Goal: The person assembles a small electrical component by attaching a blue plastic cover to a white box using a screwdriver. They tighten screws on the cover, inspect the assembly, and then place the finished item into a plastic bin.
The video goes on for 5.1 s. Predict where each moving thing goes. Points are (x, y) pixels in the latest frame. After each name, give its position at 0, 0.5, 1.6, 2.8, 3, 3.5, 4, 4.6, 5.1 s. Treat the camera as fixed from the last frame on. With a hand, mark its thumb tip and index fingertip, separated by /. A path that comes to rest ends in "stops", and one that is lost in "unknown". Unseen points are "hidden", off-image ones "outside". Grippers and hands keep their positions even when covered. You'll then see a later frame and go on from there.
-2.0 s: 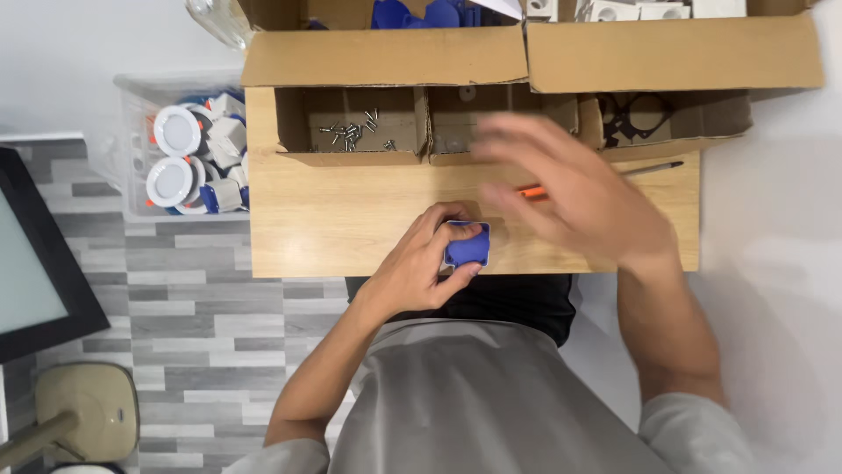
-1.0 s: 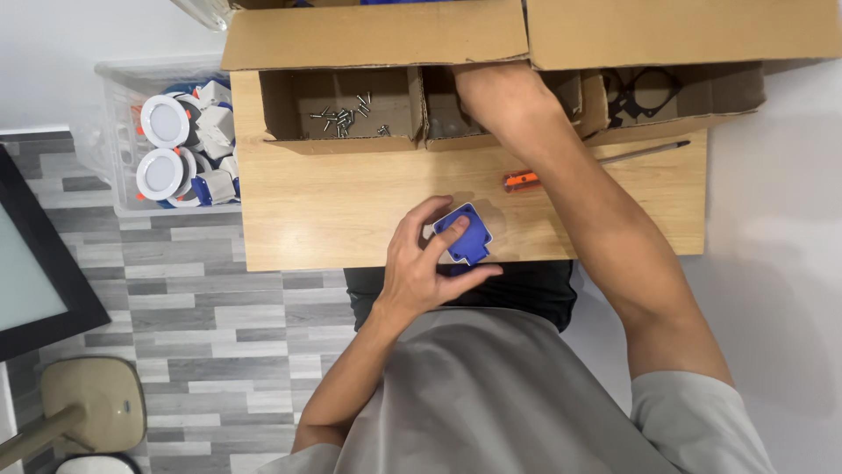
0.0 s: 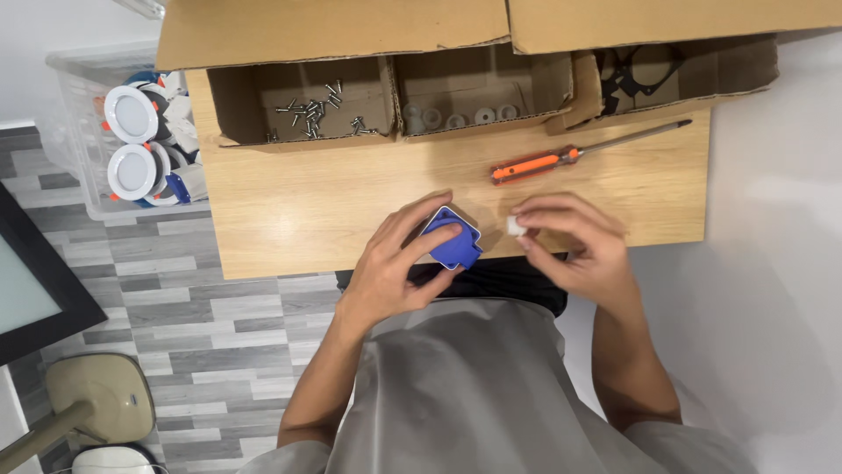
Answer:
white socket box with blue cover: (453, 240) (446, 235) (463, 250) (468, 265) (473, 267) (467, 271) (469, 268) (479, 267) (465, 264)
small white plastic plug: (516, 225) (493, 242) (501, 251) (500, 261) (500, 257) (503, 268) (506, 266) hidden hidden
left hand: (462, 263)/(463, 228) (469, 257)/(444, 214) (478, 275)/(460, 250) (476, 287)/(453, 258) (477, 291)/(458, 267) (479, 306)/(446, 263) (482, 303)/(450, 263) (496, 294)/(492, 312) (469, 284)/(467, 281)
right hand: (512, 236)/(512, 219) (493, 250)/(497, 235) (499, 253)/(501, 240) (491, 277)/(492, 246) (502, 255)/(491, 259) (496, 286)/(501, 256) (502, 272)/(510, 270) (508, 223)/(501, 272) (513, 262)/(501, 249)

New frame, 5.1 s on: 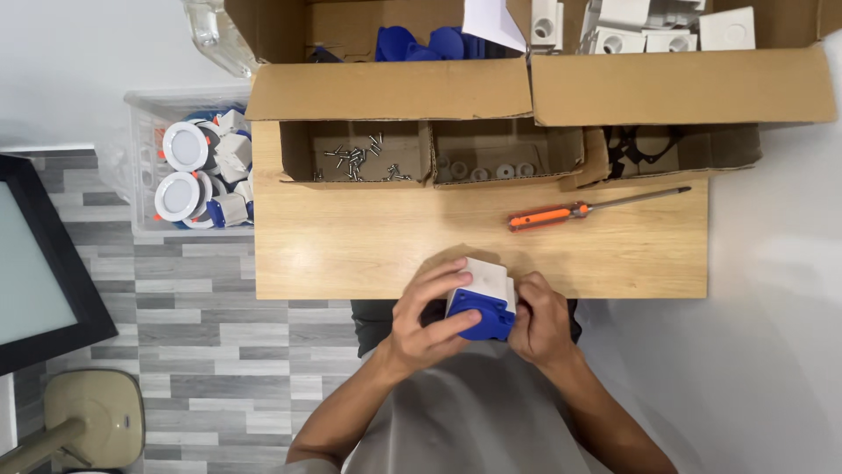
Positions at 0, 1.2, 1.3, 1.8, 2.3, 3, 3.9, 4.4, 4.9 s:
white socket box with blue cover: (483, 302) (467, 274) (466, 275) (468, 274) (465, 274) (469, 273) (479, 286) stops
orange-handled screwdriver: (583, 209) (593, 245) (651, 258) (546, 195) (439, 154) (498, 149) (620, 254) (626, 262) (621, 264)
small metal screw: hidden hidden hidden hidden hidden (362, 138) (406, 246) (420, 251) (439, 255)
left hand: (485, 320)/(484, 316) (490, 296)/(466, 260) (491, 296)/(466, 261) (494, 294)/(471, 259) (489, 286)/(474, 254) (496, 289)/(474, 253) (425, 234)/(410, 213) (426, 235)/(424, 231) (436, 239)/(442, 234)
right hand: (525, 305)/(514, 293) (583, 249)/(589, 229) (641, 273)/(697, 249) (559, 216)/(597, 189) (430, 173)/(454, 143) (521, 177)/(569, 155) (699, 298)/(827, 277) (715, 302)/(833, 273) (698, 310)/(828, 278)

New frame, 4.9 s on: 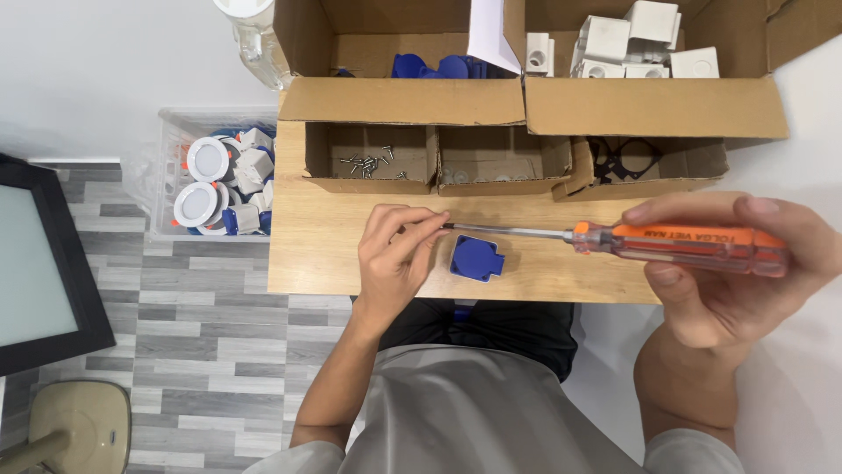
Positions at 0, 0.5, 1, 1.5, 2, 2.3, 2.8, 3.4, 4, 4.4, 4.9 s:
orange-handled screwdriver: (603, 238) (608, 239) (577, 217) (547, 215) (528, 207) (528, 213) (535, 209) (536, 218) (530, 221) stops
small metal screw: (443, 225) (482, 243) (496, 241) (493, 238) stops
left hand: (441, 223)/(446, 216) (486, 255)/(477, 240) (507, 286)/(482, 228) stops
right hand: (662, 259)/(755, 214) (660, 255)/(785, 192) (609, 218)/(671, 154) (567, 220)/(590, 152) (511, 208)/(538, 137) (497, 241)/(538, 155) (513, 223)/(536, 156) (581, 227)/(552, 174) (556, 240)/(520, 172) (522, 234)/(533, 174) (560, 244)/(522, 194)

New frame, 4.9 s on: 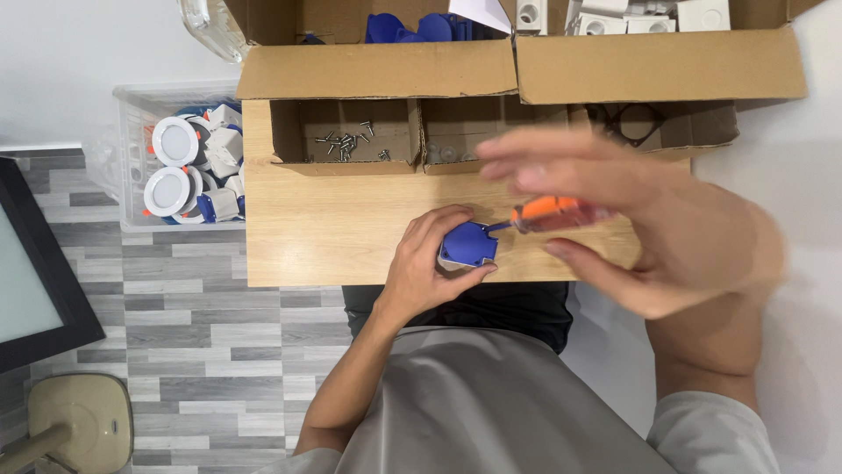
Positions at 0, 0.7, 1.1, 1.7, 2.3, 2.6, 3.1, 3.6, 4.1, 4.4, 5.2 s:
orange-handled screwdriver: (529, 217) (531, 216) (530, 218) (529, 213) (531, 213) (533, 216) (527, 226) (535, 228) (525, 219) (552, 221) (421, 119)
small metal screw: hidden hidden hidden hidden hidden (369, 124) (369, 124) (369, 124) (369, 124) (369, 124) (352, 125)
right hand: (559, 235)/(517, 185) (475, 249)/(535, 159) (559, 231)/(532, 163) (552, 221)/(530, 167) (480, 234)/(533, 163) (574, 217)/(528, 177) (544, 256)/(546, 202) (581, 222)/(538, 212) (519, 252)/(551, 189) (555, 249)/(557, 205) (419, 134)/(452, 106)

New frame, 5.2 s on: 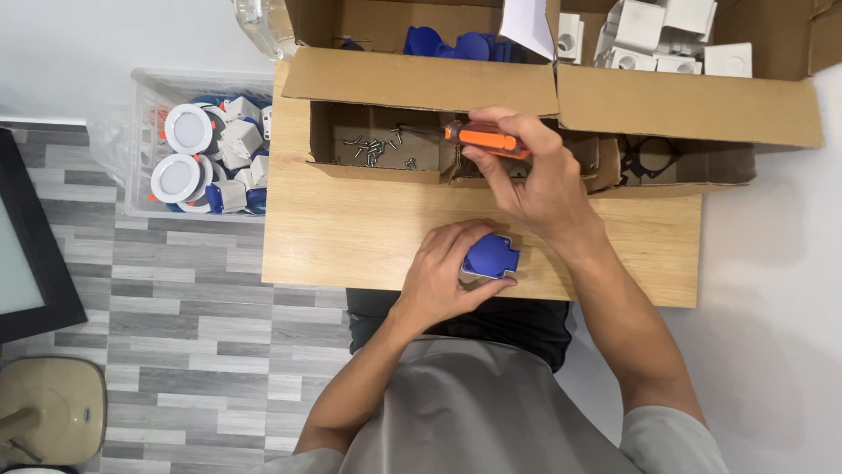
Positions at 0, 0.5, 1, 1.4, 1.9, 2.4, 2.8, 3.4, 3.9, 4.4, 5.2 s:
orange-handled screwdriver: (463, 133) (502, 143) (589, 200) (608, 256) (612, 277) (626, 281) (680, 295) (661, 294) (631, 288) (605, 288) (601, 283)
small metal screw: (399, 133) (399, 124) (443, 160) (443, 211) (442, 236) (466, 255) (509, 270) (536, 274) stops
left hand: (516, 281)/(496, 227) (515, 281)/(497, 228) (494, 275)/(474, 219) (443, 235)/(431, 199) (439, 238)/(437, 224) (454, 255)/(456, 246) (508, 306)/(506, 241) (489, 287)/(511, 243) (501, 293)/(510, 242) stops
right hand: (458, 147)/(496, 124) (519, 160)/(581, 139) (637, 220)/(728, 217) (670, 283)/(766, 277) (676, 304)/(774, 295) (684, 308)/(782, 298) (775, 328)/(749, 294) (708, 320)/(841, 286) (676, 310)/(794, 279) (644, 308)/(718, 288) (633, 302)/(688, 271)

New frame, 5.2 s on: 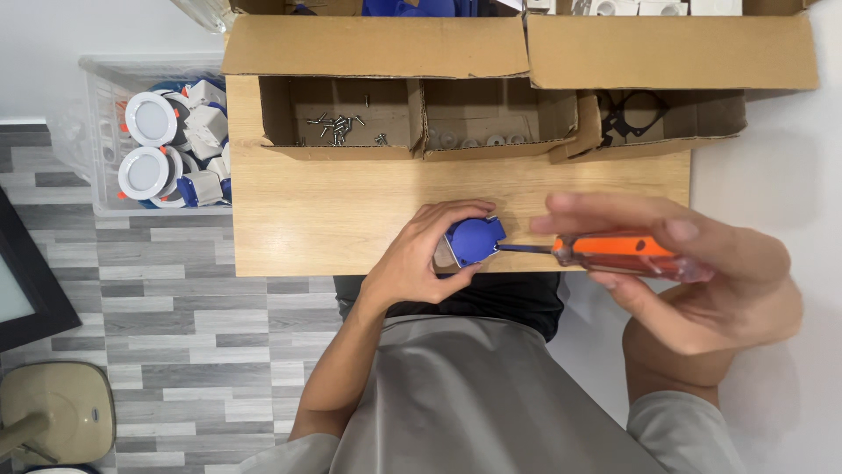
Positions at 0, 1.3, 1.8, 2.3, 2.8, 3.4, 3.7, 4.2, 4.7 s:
right hand: (614, 269)/(667, 231) (557, 284)/(649, 224) (647, 289)/(589, 239) (547, 286)/(640, 229) (597, 296)/(643, 255) (622, 278)/(639, 260) (581, 275)/(632, 240) (620, 279)/(635, 266) (527, 287)/(624, 230)

